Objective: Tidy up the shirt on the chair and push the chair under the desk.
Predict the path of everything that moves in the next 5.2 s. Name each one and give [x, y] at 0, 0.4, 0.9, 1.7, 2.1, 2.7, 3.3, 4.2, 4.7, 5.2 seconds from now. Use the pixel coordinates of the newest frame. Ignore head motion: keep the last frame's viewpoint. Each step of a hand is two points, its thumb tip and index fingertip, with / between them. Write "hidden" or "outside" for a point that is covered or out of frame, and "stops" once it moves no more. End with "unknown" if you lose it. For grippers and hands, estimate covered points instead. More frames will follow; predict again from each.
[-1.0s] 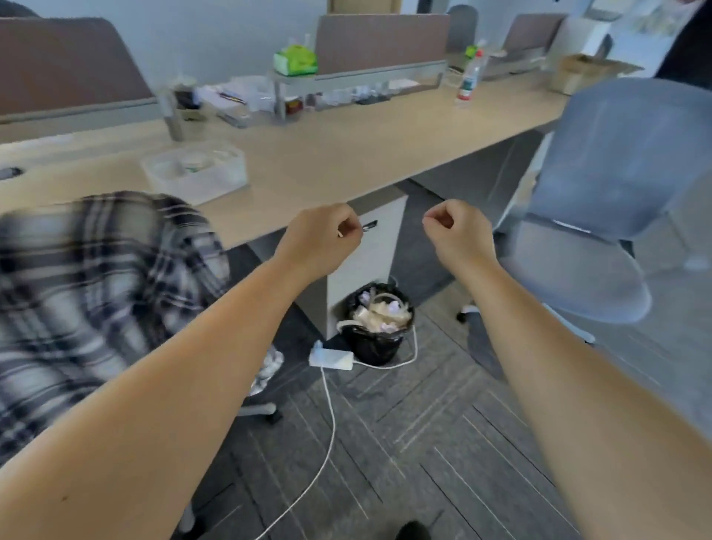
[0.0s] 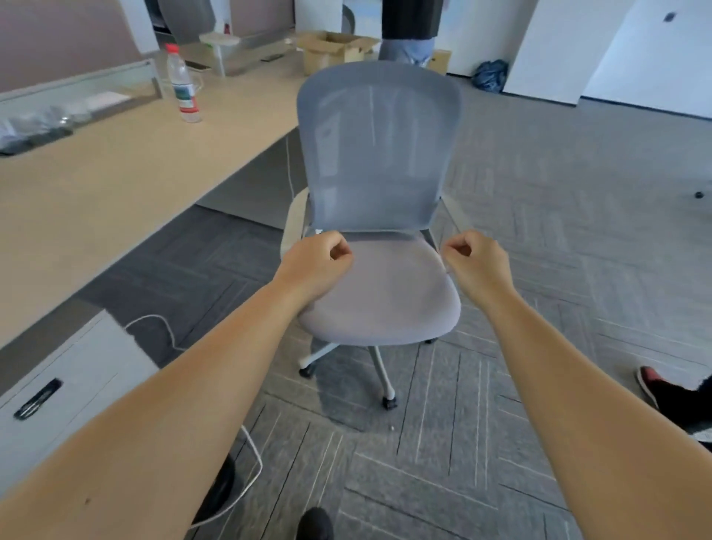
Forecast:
gray mesh office chair: [376, 228] [376, 228] [376, 228] [409, 233] [440, 220] [441, 236] [431, 237] [389, 231] [327, 213] [285, 197]
left hand: [349, 250]/[350, 253] [410, 205]/[409, 211] [430, 219]/[428, 223] [427, 255]/[425, 258] [479, 220]/[466, 220] [533, 153]/[509, 161] [478, 169]/[467, 150] [433, 145]/[411, 153] [356, 121]/[331, 131] [298, 107]/[283, 109]
right hand: [449, 245]/[442, 245] [479, 208]/[474, 209] [472, 226]/[475, 221] [473, 268]/[472, 275] [540, 202]/[535, 198] [541, 182]/[528, 181] [523, 145]/[529, 111] [453, 140]/[454, 122] [374, 117]/[374, 102] [318, 97]/[319, 90]

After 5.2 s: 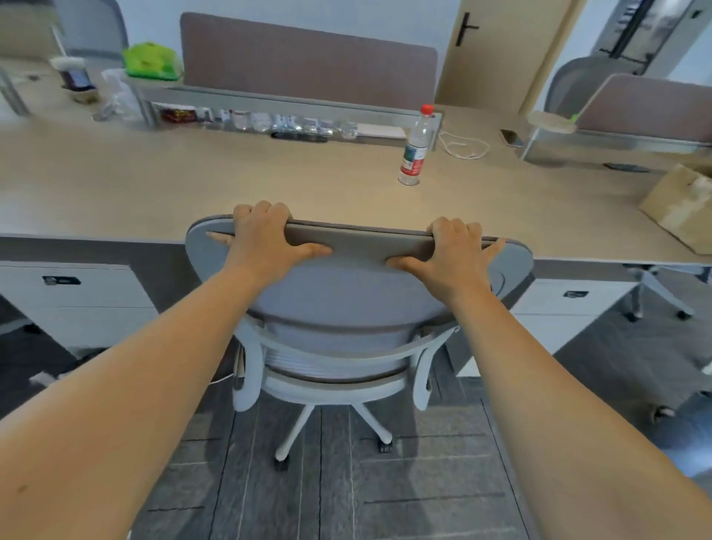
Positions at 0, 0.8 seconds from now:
gray mesh office chair: [347, 317] [365, 290]
left hand: [327, 243]/[286, 231] [338, 221]/[300, 186]
right hand: [389, 253]/[428, 243] [402, 228]/[427, 202]

